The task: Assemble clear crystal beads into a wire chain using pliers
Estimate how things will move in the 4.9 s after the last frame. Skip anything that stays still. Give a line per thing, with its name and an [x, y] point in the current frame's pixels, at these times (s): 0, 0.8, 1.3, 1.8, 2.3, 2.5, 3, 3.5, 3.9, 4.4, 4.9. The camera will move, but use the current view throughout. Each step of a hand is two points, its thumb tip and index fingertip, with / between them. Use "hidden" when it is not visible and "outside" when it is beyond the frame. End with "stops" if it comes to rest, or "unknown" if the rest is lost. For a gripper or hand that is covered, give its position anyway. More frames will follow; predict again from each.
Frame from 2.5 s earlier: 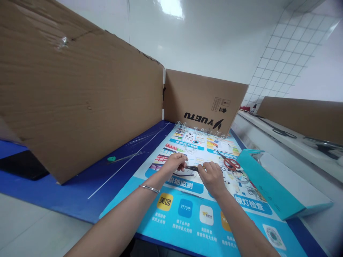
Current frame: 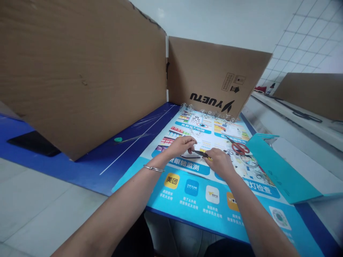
pliers with yellow and black handles: [203, 154] [200, 153] [198, 153] [197, 154] [197, 154] [198, 155] [199, 157] [203, 157] [206, 154] [211, 151] [210, 152]
clear crystal bead wire chain: [193, 148] [190, 150] [189, 150] [188, 151] [189, 151] [189, 150] [191, 150] [185, 138] hidden hidden hidden
left hand: [195, 143]/[197, 145] [193, 145]/[193, 147] [192, 146]/[191, 148] [193, 147]/[192, 149] [193, 146]/[193, 148] [194, 145]/[193, 148] [196, 147]/[196, 149] [187, 142]/[186, 145] [173, 149]/[172, 150] [170, 149]/[172, 147] [169, 148]/[172, 147]
right hand: [205, 158]/[205, 156] [206, 156]/[205, 152] [203, 156]/[202, 151] [203, 156]/[201, 152] [202, 156]/[202, 153] [202, 157]/[202, 154] [200, 161]/[201, 158] [203, 160]/[205, 158] [207, 158]/[209, 155] [211, 155]/[213, 153] [211, 155]/[212, 153]

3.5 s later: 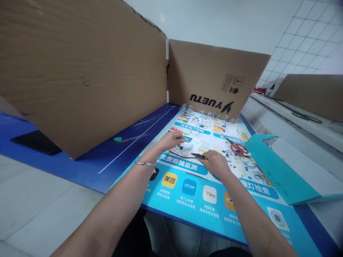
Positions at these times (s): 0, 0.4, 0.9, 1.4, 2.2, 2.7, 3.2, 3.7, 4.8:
pliers with yellow and black handles: [201, 156] [203, 154] [209, 151] [208, 152] [209, 153] [210, 154] [214, 154] [216, 157] [216, 149]
clear crystal bead wire chain: [183, 138] hidden hidden hidden hidden hidden hidden hidden [207, 154]
left hand: [184, 142]/[184, 145] [171, 148]/[170, 150] [168, 148]/[170, 147] [167, 148]/[171, 147] [170, 147]/[171, 146] [180, 145]/[178, 147] [199, 154]/[195, 154] [199, 155]/[198, 150] [206, 155]/[206, 156]
right hand: [201, 160]/[203, 157] [205, 158]/[207, 155] [209, 155]/[211, 153] [209, 155]/[210, 153] [209, 156]/[211, 154] [210, 157]/[212, 156] [215, 157]/[217, 156] [219, 161]/[219, 158] [214, 152]/[213, 154]

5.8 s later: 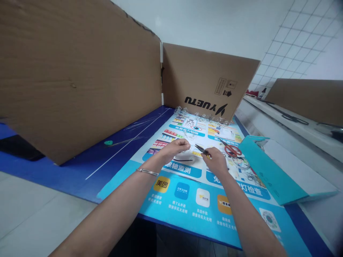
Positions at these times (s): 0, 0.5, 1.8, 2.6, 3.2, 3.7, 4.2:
pliers with yellow and black handles: [203, 150] [200, 151] [196, 153] [195, 155] [198, 157] [199, 154] [195, 155]
clear crystal bead wire chain: [190, 146] [189, 147] [188, 150] [188, 151] [191, 150] [188, 149] [188, 153]
right hand: [204, 155]/[204, 152] [204, 155]/[204, 152] [201, 155]/[200, 152] [199, 157]/[200, 155] [197, 160]/[197, 156] [200, 158]/[202, 155] [202, 156]/[199, 153]

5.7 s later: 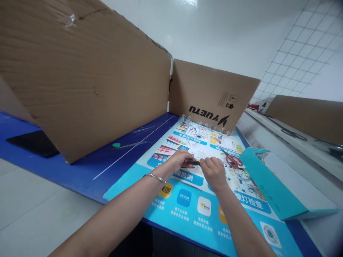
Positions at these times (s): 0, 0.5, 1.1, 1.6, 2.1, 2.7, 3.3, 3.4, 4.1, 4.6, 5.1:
pliers with yellow and black handles: [197, 163] [198, 163] [200, 167] [207, 167] [209, 171] [207, 171] [205, 167] [204, 166] [203, 160] [200, 161] [200, 162]
clear crystal bead wire chain: [189, 161] [191, 159] [194, 161] hidden hidden hidden [196, 156] [195, 154] [193, 157] stops
left hand: [196, 156]/[193, 157] [196, 154]/[192, 157] [198, 158]/[196, 159] [193, 163]/[191, 164] [191, 164]/[194, 165] [198, 167]/[197, 165] [196, 155]/[197, 155] [196, 154]/[196, 155] [193, 150]/[190, 152] [194, 153]/[192, 155] [194, 154]/[192, 156]
right hand: [204, 164]/[202, 162] [202, 165]/[202, 164] [200, 170]/[201, 169] [208, 170]/[210, 168] [213, 173]/[213, 172] [214, 173]/[212, 172] [208, 170]/[209, 168] [207, 169]/[208, 167] [207, 162]/[207, 160] stops

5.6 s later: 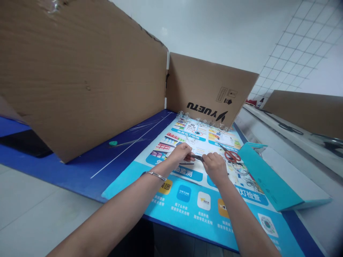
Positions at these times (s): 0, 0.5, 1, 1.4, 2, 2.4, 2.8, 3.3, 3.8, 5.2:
left hand: [194, 149]/[192, 150] [197, 152]/[196, 153] [196, 153]/[196, 155] [197, 155]/[197, 157] [194, 156]/[196, 158] [195, 156]/[196, 158] [194, 156]/[196, 158] [194, 157]/[196, 158] stops
right hand: [204, 160]/[204, 159] [203, 167]/[204, 167] [206, 162]/[205, 160] [205, 160]/[204, 160] [202, 161]/[201, 160] stops

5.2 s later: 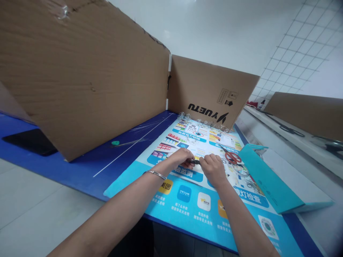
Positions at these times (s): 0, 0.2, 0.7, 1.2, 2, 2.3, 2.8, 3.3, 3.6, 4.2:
pliers with yellow and black handles: [197, 162] [196, 162] [197, 162] [197, 162] [196, 162] [197, 163] [197, 164] [200, 165] [201, 165] [203, 160]
clear crystal bead wire chain: [190, 161] [190, 161] [190, 161] [191, 161] [190, 161] [191, 160] [192, 159] [194, 159] [195, 159] [195, 154]
right hand: [203, 162]/[202, 162] [203, 162]/[202, 162] [203, 162]/[203, 163] [203, 162]/[203, 164] [203, 162]/[202, 164] [202, 163]/[202, 165] [200, 167]/[201, 166] [199, 168]/[201, 168] [200, 169]/[202, 170] [202, 163]/[204, 165]

